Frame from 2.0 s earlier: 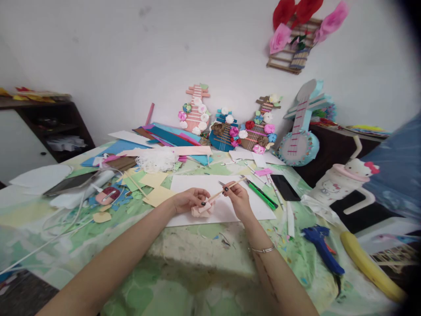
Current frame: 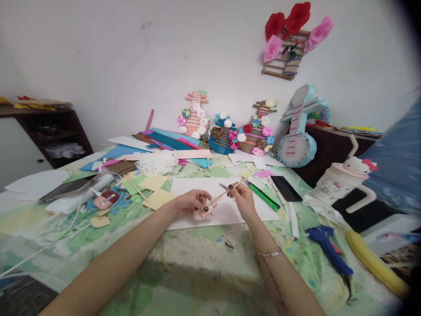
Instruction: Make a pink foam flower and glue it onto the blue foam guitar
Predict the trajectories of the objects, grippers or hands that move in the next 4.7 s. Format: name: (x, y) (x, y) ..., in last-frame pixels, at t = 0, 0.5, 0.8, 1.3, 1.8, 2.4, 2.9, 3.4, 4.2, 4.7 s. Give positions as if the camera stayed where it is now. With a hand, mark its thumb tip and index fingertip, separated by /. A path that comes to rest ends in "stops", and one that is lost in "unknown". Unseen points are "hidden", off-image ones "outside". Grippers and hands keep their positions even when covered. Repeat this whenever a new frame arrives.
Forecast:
thin wooden skewer: (225, 193) (225, 193) (226, 190) (227, 190) (226, 188) (227, 189) (226, 188) (229, 186) (237, 182) (223, 183)
left hand: (206, 211)/(211, 200) (207, 211)/(211, 202) (206, 210)/(211, 201) (208, 209)/(211, 200) (208, 197)/(208, 192) (209, 198)/(208, 197) (204, 199)/(205, 199) (203, 198)/(205, 199) (207, 198)/(203, 194) (211, 201)/(207, 193)
right hand: (229, 185)/(229, 193) (229, 184)/(230, 193) (233, 182)/(232, 192) (234, 183)/(232, 185) (233, 183)/(232, 184) (231, 184)/(231, 185) (230, 185)/(231, 185) (235, 182)/(236, 185) (231, 187)/(234, 188) (217, 195)/(219, 191)

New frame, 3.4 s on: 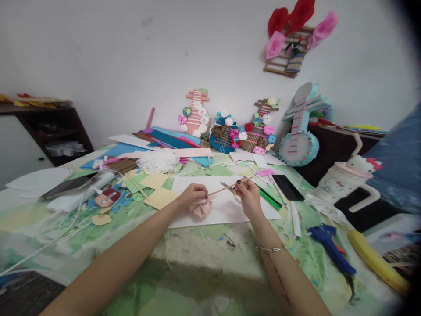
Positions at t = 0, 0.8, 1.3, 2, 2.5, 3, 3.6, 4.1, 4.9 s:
pale pink flower: (202, 207) (201, 207) (204, 206) (207, 206) (210, 208) stops
thin wooden skewer: (231, 185) (239, 181) (225, 182) (218, 182) (220, 182) (221, 185) (220, 184) (217, 186) (216, 186)
left hand: (204, 197)/(207, 198) (209, 197)/(205, 193) (212, 200)/(209, 192) (214, 199)/(210, 193) (212, 194)/(210, 193) (212, 198)/(208, 193) stops
right hand: (237, 181)/(238, 184) (233, 186)/(236, 187) (218, 194)/(221, 190) (213, 195)/(218, 198) (215, 195)/(220, 196) (215, 196)/(219, 197) (214, 197)/(217, 196) stops

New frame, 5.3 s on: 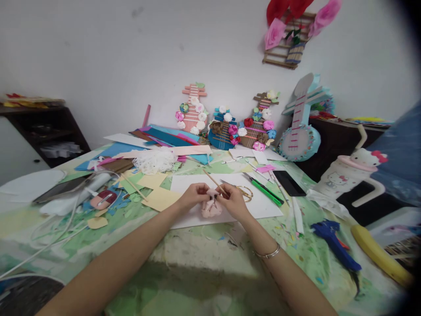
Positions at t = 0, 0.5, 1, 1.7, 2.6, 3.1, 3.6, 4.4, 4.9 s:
left hand: (212, 199)/(210, 195) (212, 198)/(209, 194) (215, 196)/(212, 192) (210, 191)/(210, 191) (210, 193)/(210, 189) (212, 195)/(214, 189) (210, 185)/(212, 189) (212, 188)/(210, 189) (212, 190)/(210, 188)
right hand: (217, 196)/(216, 195) (219, 196)/(216, 194) (221, 196)/(218, 193) (220, 193)/(217, 193) (224, 190)/(221, 193) (225, 190)/(219, 189) (223, 190)/(218, 188) (224, 188)/(221, 190) (225, 188)/(223, 190)

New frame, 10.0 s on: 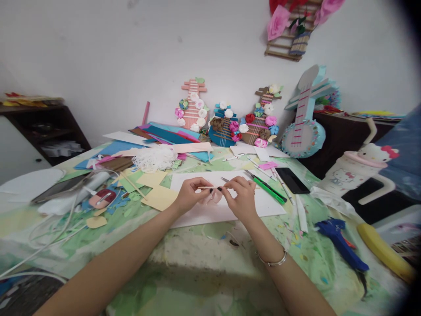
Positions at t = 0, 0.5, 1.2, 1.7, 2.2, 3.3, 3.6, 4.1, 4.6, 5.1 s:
right hand: (221, 186)/(224, 190) (222, 188)/(224, 190) (220, 188)/(224, 192) (220, 187)/(223, 190) (220, 189)/(219, 192) stops

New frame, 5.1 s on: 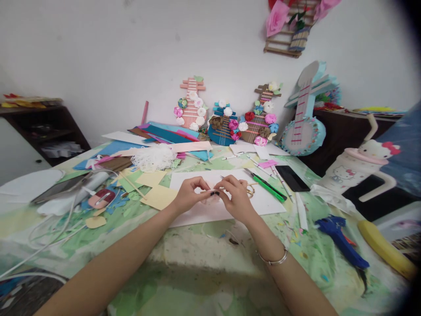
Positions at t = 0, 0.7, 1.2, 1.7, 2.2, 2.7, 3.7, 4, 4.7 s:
thin wooden skewer: (228, 187) (227, 187) (227, 187) (226, 188) (224, 192) (223, 195) (222, 198) (222, 198) (226, 192)
left hand: (214, 192)/(207, 192) (210, 193)/(213, 180) (213, 187)/(210, 188) (208, 182)/(209, 178) (213, 193)/(212, 179) (209, 194)/(211, 179) (212, 189)/(208, 184) stops

